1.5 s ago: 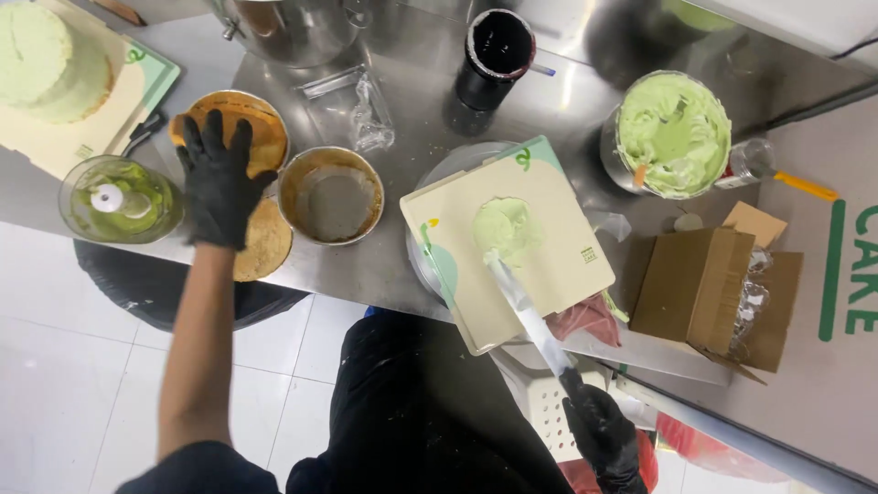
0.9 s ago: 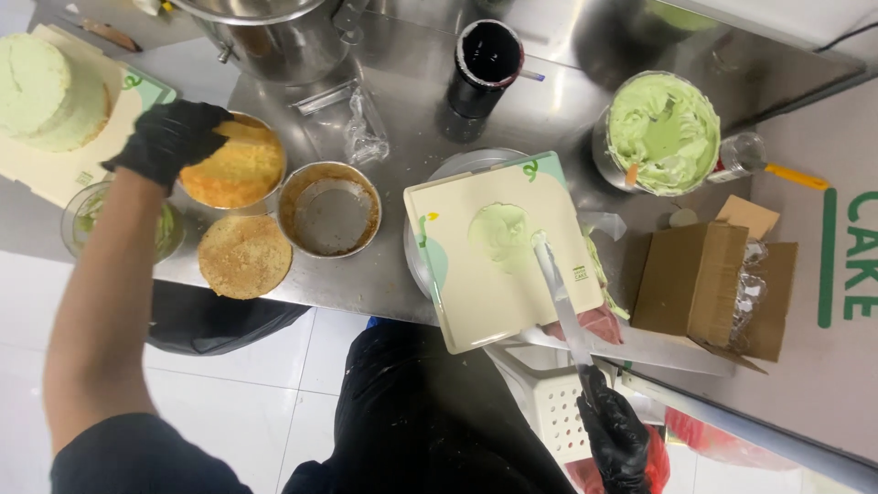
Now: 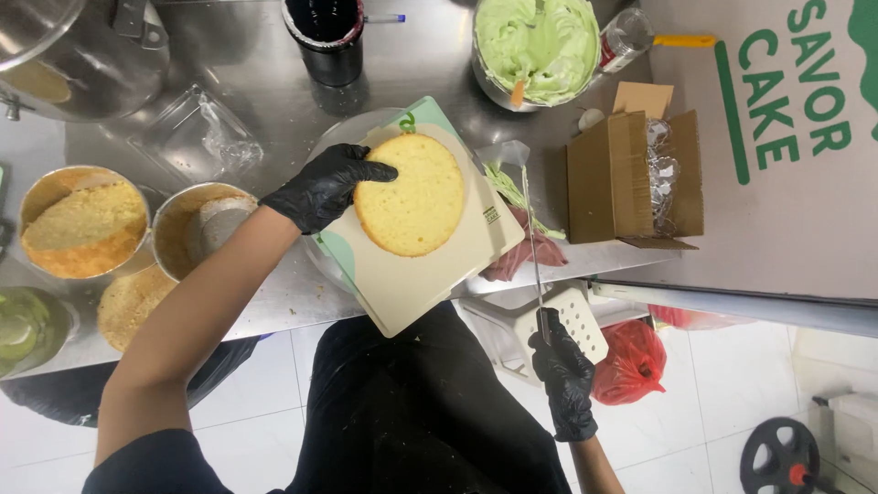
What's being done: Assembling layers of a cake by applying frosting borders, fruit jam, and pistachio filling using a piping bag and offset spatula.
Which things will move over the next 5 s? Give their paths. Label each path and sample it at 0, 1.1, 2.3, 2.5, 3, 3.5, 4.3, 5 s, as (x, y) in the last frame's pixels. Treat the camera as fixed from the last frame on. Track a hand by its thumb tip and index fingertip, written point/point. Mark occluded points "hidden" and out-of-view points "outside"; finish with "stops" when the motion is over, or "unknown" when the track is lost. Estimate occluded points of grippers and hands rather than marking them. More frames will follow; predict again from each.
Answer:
metal offset spatula with wooden handle: (535, 263) (508, 259) (598, 124) (579, 44) (567, 40) stops
square cream cake board: (412, 220) (405, 218) (406, 218) (407, 221) (404, 222) (388, 210) stops
clear piping bag with green frosting: (513, 189) (513, 189) (513, 189) (513, 189) (513, 189) (576, 155) (571, 302) (676, 240)
left hand: (392, 173)/(398, 165) (440, 245)/(448, 193) (435, 242)/(439, 191) (437, 246)/(441, 193) (430, 247)/(437, 197) (470, 264)/(466, 204) (538, 240)/(558, 256) (549, 158)/(573, 183)
right hand: (545, 354)/(555, 319) (535, 343)/(536, 318) (599, 201)/(616, 169) (585, 108)/(597, 80) (571, 127)/(569, 106) (577, 195)/(591, 177) (627, 313)/(617, 295) (675, 179)/(650, 157)

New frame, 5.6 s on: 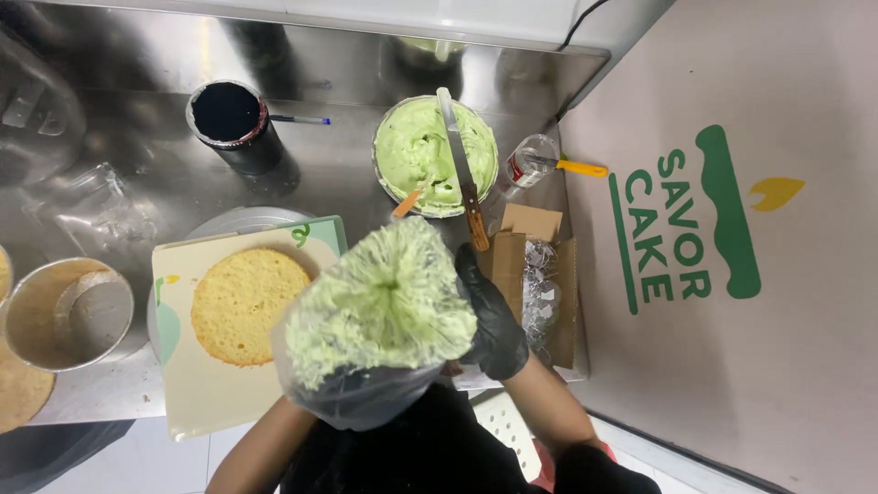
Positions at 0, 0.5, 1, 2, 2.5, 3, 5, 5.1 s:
metal offset spatula with wooden handle: (462, 167) (460, 164) (454, 121) stops
clear piping bag with green frosting: (381, 318) (340, 308) (361, 323) (406, 334) (430, 266) (432, 253) (438, 250) (443, 250)
frosting scraper with light wooden handle: (406, 204) (406, 204) (406, 204) (431, 177) (503, 146) (496, 186) (512, 191) (516, 193)
left hand: (316, 306)/(339, 288) (275, 311)/(290, 285) (333, 333)/(334, 299) (388, 265)/(409, 261) (419, 233)/(436, 238) (432, 243)/(444, 234) (437, 242)/(445, 221) (432, 235)/(448, 217)
right hand: (470, 250)/(416, 251) (476, 236)/(487, 225) (520, 129)/(507, 107) (431, 183)/(434, 186) (523, 159)/(526, 158) (518, 193)/(515, 195) (542, 207)/(540, 212) (552, 215)/(541, 215)

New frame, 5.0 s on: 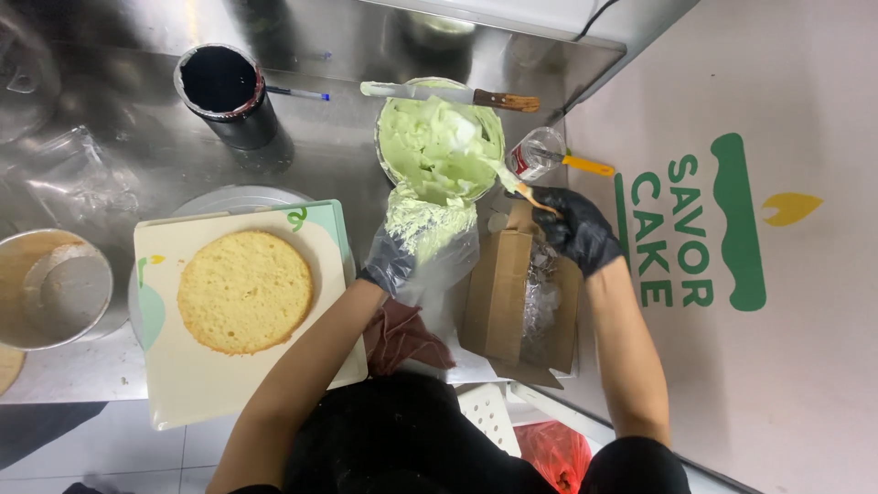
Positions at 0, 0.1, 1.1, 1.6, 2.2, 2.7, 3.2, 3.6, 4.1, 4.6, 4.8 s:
clear piping bag with green frosting: (428, 236) (432, 238) (380, 190) (400, 221) (428, 184) (349, 215) (421, 472) outside outside outside outside
frosting scraper with light wooden handle: (510, 180) (514, 184) (513, 201) (500, 188) (530, 276) (479, 210) (470, 251) stops
left hand: (427, 225)/(438, 204) (423, 219)/(441, 201) (385, 192)/(374, 161) (373, 205)/(395, 180) (388, 170)/(432, 153) (302, 215)/(338, 180) (316, 429)/(403, 420) outside outside/(359, 478) outside/(358, 483) (351, 445)/(397, 456)
right hand: (540, 198)/(538, 203) (550, 209)/(538, 207) (538, 233)/(541, 222) (536, 215)/(526, 209) (616, 370)/(601, 339) (507, 220)/(512, 190) (528, 488)/(522, 439) outside outside outside outside

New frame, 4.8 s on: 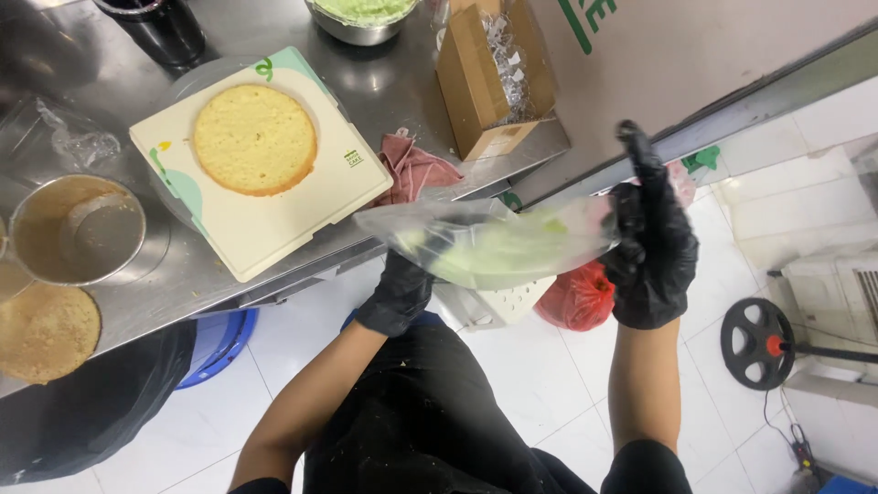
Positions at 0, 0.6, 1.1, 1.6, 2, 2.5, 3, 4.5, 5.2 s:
clear piping bag with green frosting: (491, 244) (274, 278) (360, 252) (359, 250) (230, 267) (70, 246) (128, 64) (166, 172) (342, 260)
left hand: (397, 236)/(439, 235) (204, 332)/(199, 292) (345, 301)/(336, 265) (358, 260)/(359, 224) (243, 248)/(218, 187) outside/(5, 225) (83, 29)/(89, 9) (17, 120)/(63, 129) (266, 221)/(284, 200)
right hand: (626, 197)/(617, 139) (416, 186)/(418, 181) (379, 236)/(362, 197) (321, 252)/(262, 184) (286, 211)/(238, 157) (313, 183)/(286, 156) (247, 128)/(248, 102) (382, 172)/(379, 142) (264, 165)/(251, 130)

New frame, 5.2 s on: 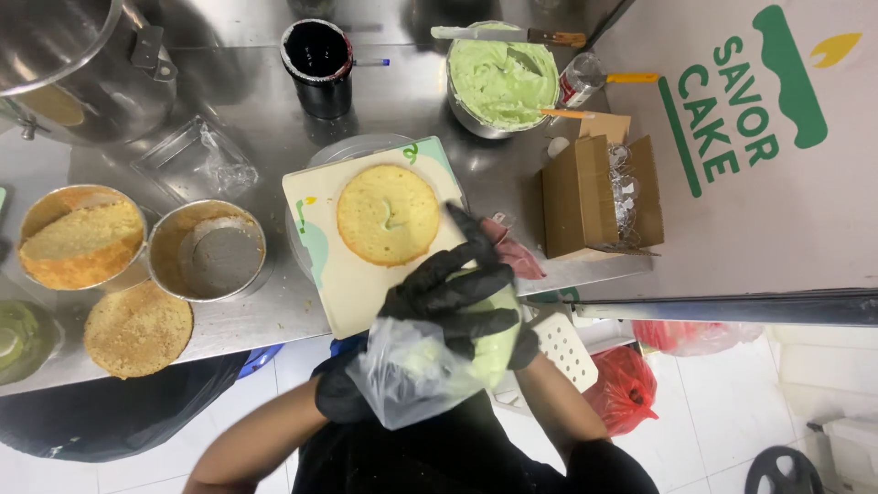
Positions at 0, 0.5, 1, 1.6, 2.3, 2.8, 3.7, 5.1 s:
round yellow sponge layer: (388, 214) (388, 214) (388, 214) (388, 214) (388, 214) (388, 214) (381, 209) (377, 188)
square cream cake board: (381, 235) (381, 235) (381, 235) (381, 235) (381, 235) (381, 235) (375, 219) (371, 182)
clear piping bag with green frosting: (453, 350) (435, 340) (469, 316) (408, 322) (496, 267) (543, 239) (524, 253) (542, 227)
left hand: (376, 288)/(394, 270) (424, 340)/(503, 313) (460, 318)/(494, 286) (428, 290)/(466, 255) (486, 263)/(483, 167) (259, 284)/(267, 268) (336, 303)/(358, 292) (279, 288)/(327, 267)
right hand: (419, 264)/(409, 226) (415, 218)/(405, 192) (407, 236)/(396, 211) (483, 294)/(460, 257) (552, 240)/(522, 212) (584, 220)/(567, 216) (553, 233)/(545, 238) (580, 243)/(569, 243)

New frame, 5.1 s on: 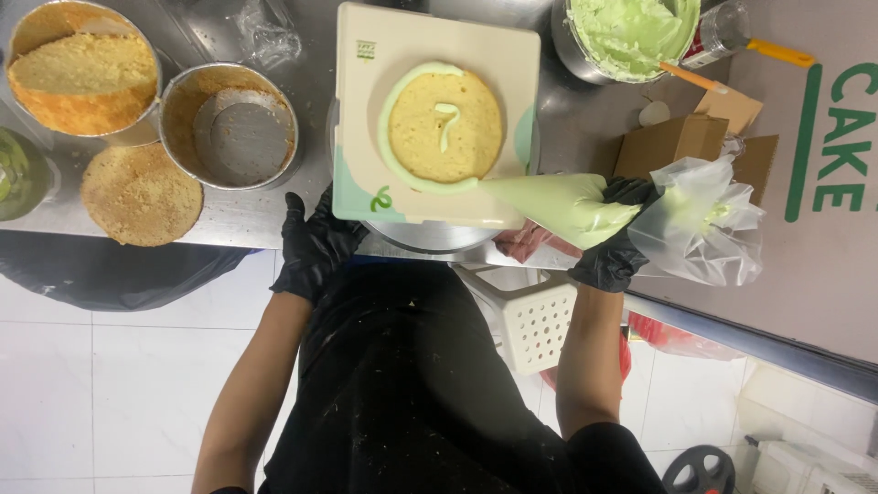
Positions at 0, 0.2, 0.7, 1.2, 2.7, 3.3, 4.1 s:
round yellow sponge layer: (443, 129) (446, 126) (448, 133) (438, 137) (416, 140) stops
square cream cake board: (436, 117) (439, 120) (446, 142) (423, 148) (404, 157) stops
round silver turntable: (434, 151) (431, 151) (429, 137) (423, 131) (417, 143) stops
clear piping bag with green frosting: (604, 213) (605, 212) (616, 217) (617, 209) (535, 202) (549, 191) (549, 191)
left hand: (290, 195)/(346, 184) (324, 204)/(377, 211) (319, 204)/(372, 204) (308, 207)/(358, 204) (241, 258)/(270, 257) (205, 283)/(238, 274) (237, 314)/(264, 301)
right hand: (632, 237)/(619, 231) (644, 240)/(631, 233) (660, 212)/(650, 201) (671, 203)/(662, 189) (563, 218)/(526, 214) outside outside

